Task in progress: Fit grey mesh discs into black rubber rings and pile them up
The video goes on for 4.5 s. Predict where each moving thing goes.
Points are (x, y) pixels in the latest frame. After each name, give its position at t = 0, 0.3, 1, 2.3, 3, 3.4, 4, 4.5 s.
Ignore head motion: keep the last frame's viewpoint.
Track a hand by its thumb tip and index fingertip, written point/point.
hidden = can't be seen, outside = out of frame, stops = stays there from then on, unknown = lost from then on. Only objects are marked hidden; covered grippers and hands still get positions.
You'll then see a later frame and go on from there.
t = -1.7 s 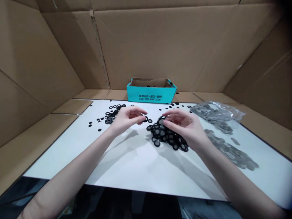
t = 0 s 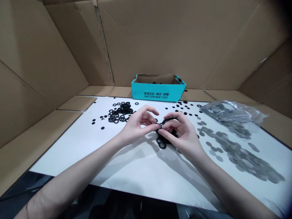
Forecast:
grey mesh disc: (160, 127) (158, 129) (156, 131) (157, 127) (159, 131) stops
left hand: (161, 127)/(157, 117) (159, 131)/(157, 120) (155, 133)/(159, 124) (157, 129)/(159, 122) (158, 133)/(160, 127) (159, 132)/(161, 125) (155, 134)/(159, 128) (158, 134)/(160, 129)
right hand: (158, 129)/(165, 120) (159, 131)/(168, 122) (158, 133)/(166, 125) (162, 130)/(171, 125) (162, 130)/(172, 127) (161, 130)/(167, 126) (160, 132)/(170, 127) (162, 131)/(174, 128)

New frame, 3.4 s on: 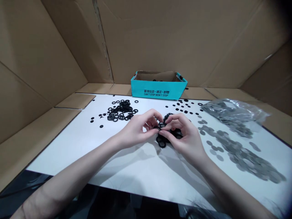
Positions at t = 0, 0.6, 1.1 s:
right hand: (161, 129)/(167, 124) (160, 131)/(170, 126) (161, 130)/(174, 127)

